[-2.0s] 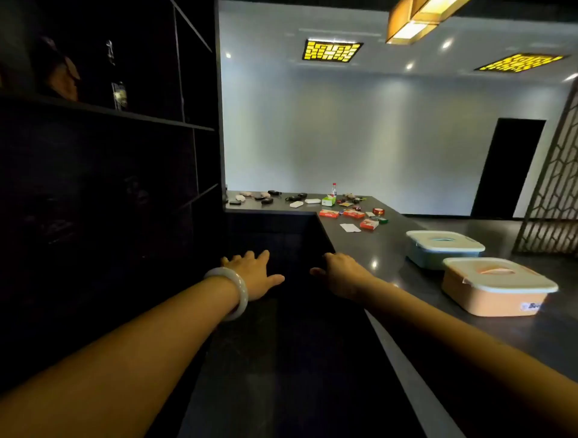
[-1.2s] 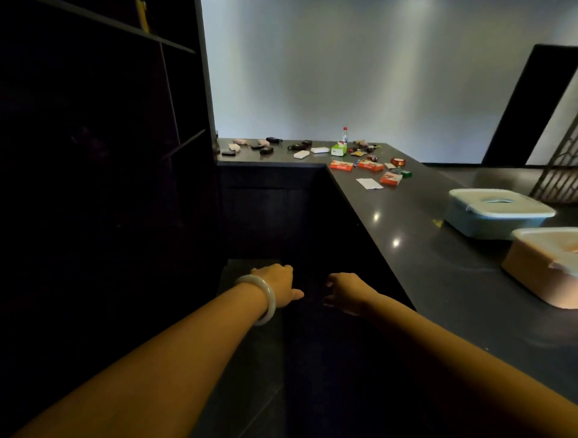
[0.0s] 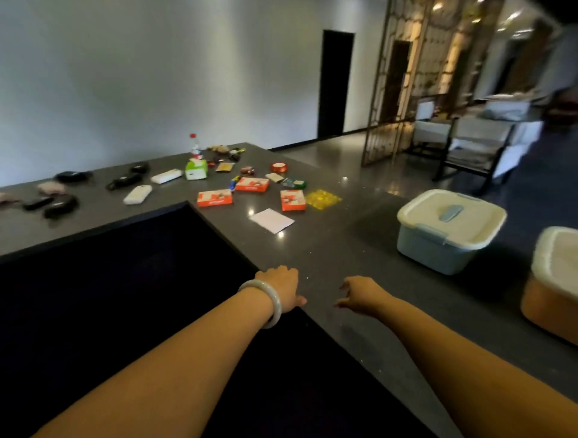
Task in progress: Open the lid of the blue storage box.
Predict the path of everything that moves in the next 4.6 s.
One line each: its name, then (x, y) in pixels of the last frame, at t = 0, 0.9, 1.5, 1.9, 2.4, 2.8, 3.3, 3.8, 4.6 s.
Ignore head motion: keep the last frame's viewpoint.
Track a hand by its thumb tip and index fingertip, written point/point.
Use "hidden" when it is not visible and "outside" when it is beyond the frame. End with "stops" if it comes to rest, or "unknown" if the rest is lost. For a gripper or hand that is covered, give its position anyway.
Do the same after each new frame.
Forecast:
blue storage box: (444, 244) (444, 244) (438, 245) (434, 247) (387, 250) (335, 244) (315, 241) (294, 225) (294, 225)
cream lid with blue handle: (451, 216) (451, 216) (450, 215) (446, 218) (396, 225) (342, 221) (322, 218) (299, 202) (299, 202)
left hand: (306, 298)/(290, 281) (387, 225)/(386, 213) (426, 200)/(415, 201) (418, 200)/(412, 201) (372, 208)/(369, 207) (326, 206)/(327, 207) (312, 210)/(315, 198) (310, 225)/(323, 215) (307, 226)/(320, 216)
right hand: (333, 305)/(341, 290) (436, 241)/(451, 239) (480, 220)/(503, 219) (489, 221)/(494, 225) (439, 230)/(448, 231) (381, 228)/(392, 230) (359, 229)/(379, 233) (297, 249)/(302, 237) (323, 229)/(331, 222)

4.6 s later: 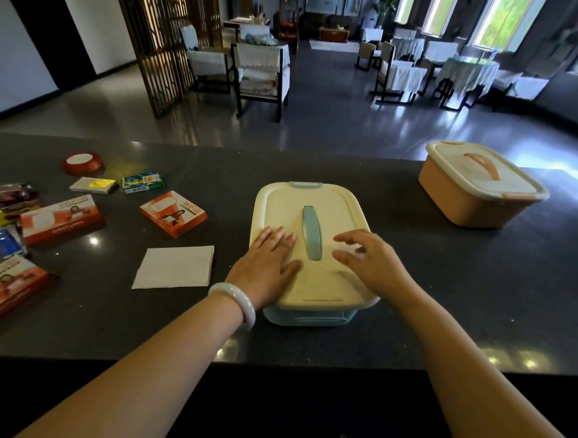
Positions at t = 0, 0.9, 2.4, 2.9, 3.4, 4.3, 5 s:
cream lid with blue handle: (312, 238) (312, 238) (309, 248) (305, 251) (375, 212) (450, 282) (446, 282)
left hand: (300, 257)/(294, 229) (297, 230)/(289, 207) (295, 227)/(283, 196) (270, 248)/(244, 229) (325, 207)/(293, 185) (417, 279)/(385, 259) (434, 253)/(413, 236)
right hand: (331, 250)/(331, 235) (307, 200)/(312, 182) (351, 250)/(365, 236) (351, 256)/(362, 245) (415, 220)/(423, 204) (480, 290)/(487, 282) (447, 255)/(450, 244)

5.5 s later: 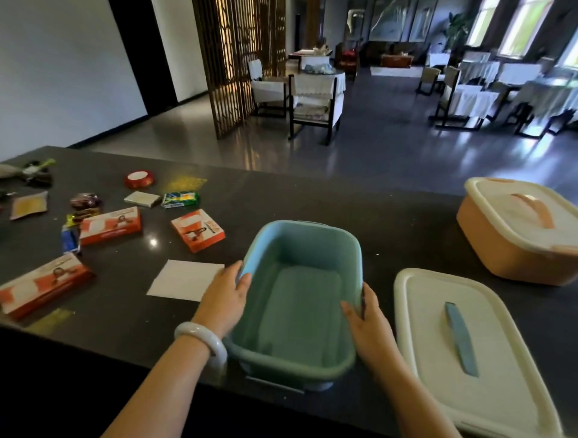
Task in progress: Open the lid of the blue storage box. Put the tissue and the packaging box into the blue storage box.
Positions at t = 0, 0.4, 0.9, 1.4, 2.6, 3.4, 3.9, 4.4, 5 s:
blue storage box: (298, 303) (293, 287) (294, 288) (302, 288) stops
white tissue: (184, 280) (184, 280) (184, 280) (184, 280) (195, 278) (183, 261) (206, 220) (303, 261) (289, 274)
orange WiFi packaging box: (198, 229) (198, 229) (198, 229) (198, 229) (200, 231) (204, 221) (212, 188) (249, 213) (258, 224)
left hand: (250, 272)/(243, 257) (240, 267)/(238, 245) (243, 262)/(237, 245) (161, 263)/(163, 260) (176, 232)/(199, 205) (186, 230)/(200, 198) (197, 205)/(191, 168) (244, 228)/(226, 192) (252, 242)/(231, 207)
right hand: (341, 304)/(358, 282) (337, 285)/(350, 269) (333, 282)/(350, 268) (194, 235)/(203, 218) (205, 280)/(222, 264) (208, 251)/(206, 247) (243, 214)/(237, 209) (333, 250)/(344, 244) (304, 268)/(318, 257)

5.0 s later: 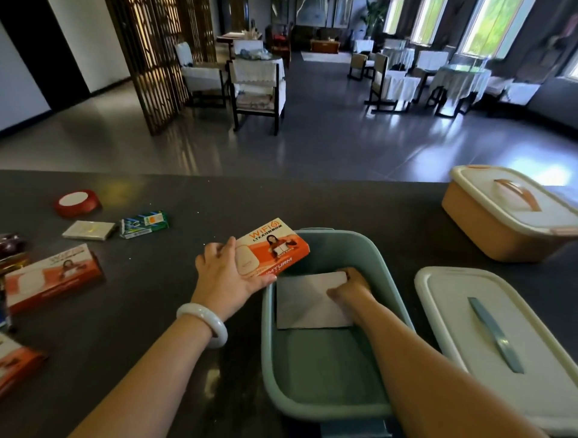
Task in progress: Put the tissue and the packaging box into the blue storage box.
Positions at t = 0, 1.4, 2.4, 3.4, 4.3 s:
white tissue: (312, 301) (310, 297) (345, 311) hidden hidden
orange WiFi packaging box: (269, 249) (277, 245) (340, 276) (339, 292) (338, 293)
left hand: (273, 276)/(232, 234) (284, 274)/(245, 227) (334, 302)/(315, 248) (334, 322)/(319, 268) (332, 300)/(322, 255)
right hand: (326, 289)/(336, 273) (319, 309)/(316, 275) (372, 261)/(374, 236) (370, 261)/(374, 234) (363, 264)/(369, 233)

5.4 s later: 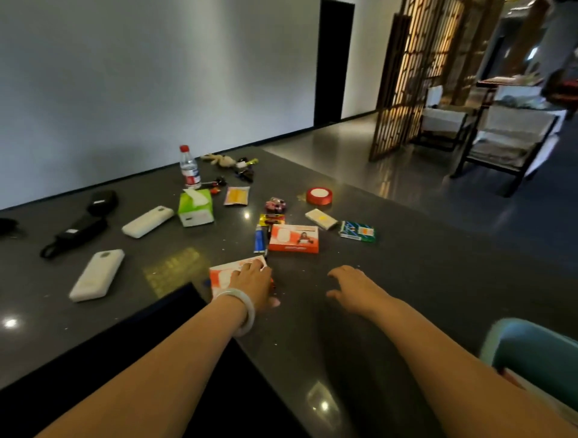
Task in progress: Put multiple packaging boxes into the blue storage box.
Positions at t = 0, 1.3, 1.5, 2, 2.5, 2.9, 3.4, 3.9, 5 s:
orange WiFi packaging box: (238, 275) (254, 261) (255, 261) (273, 263) (411, 281) (542, 330) (536, 345) (536, 348) outside
orange WiFi packaging box: (294, 238) (299, 234) (307, 241) (336, 242) (551, 308) outside outside outside outside
left hand: (279, 301)/(271, 271) (251, 278)/(254, 245) (251, 278)/(254, 244) (272, 284)/(269, 246) (404, 310)/(395, 253) (533, 366)/(503, 285) (532, 377)/(497, 301) (529, 377)/(496, 302) (567, 420)/outside
right hand: (326, 292)/(326, 270) (302, 253)/(306, 222) (305, 258)/(316, 228) (333, 259)/(353, 229) (523, 336)/outside outside outside outside/(563, 390) outside

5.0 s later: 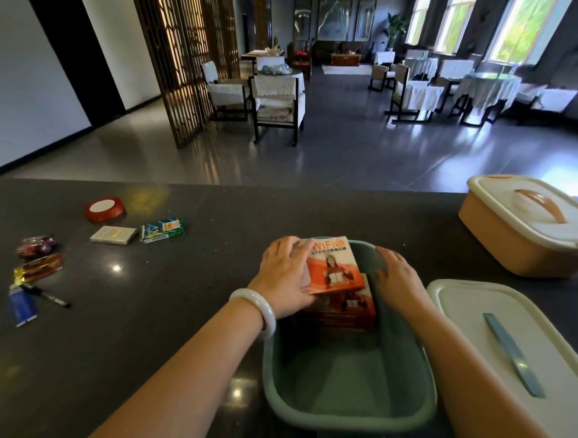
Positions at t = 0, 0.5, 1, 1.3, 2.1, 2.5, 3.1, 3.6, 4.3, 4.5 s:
orange WiFi packaging box: (325, 266) (342, 276) (342, 284) (341, 284) (340, 284) (340, 284) (332, 281) stops
left hand: (320, 295)/(315, 235) (340, 302)/(333, 246) (332, 305)/(337, 255) (330, 302)/(335, 260) (328, 315)/(333, 261) (330, 316)/(333, 255) (290, 273)/(282, 246) (290, 275)/(278, 245) stops
right hand: (374, 268)/(376, 242) (376, 266)/(377, 242) (376, 266)/(378, 243) (376, 265)/(377, 244) (372, 267)/(376, 244) (370, 266)/(375, 244) (339, 286)/(327, 276) (336, 330)/(314, 321) (343, 324)/(315, 315) (340, 322)/(312, 308)

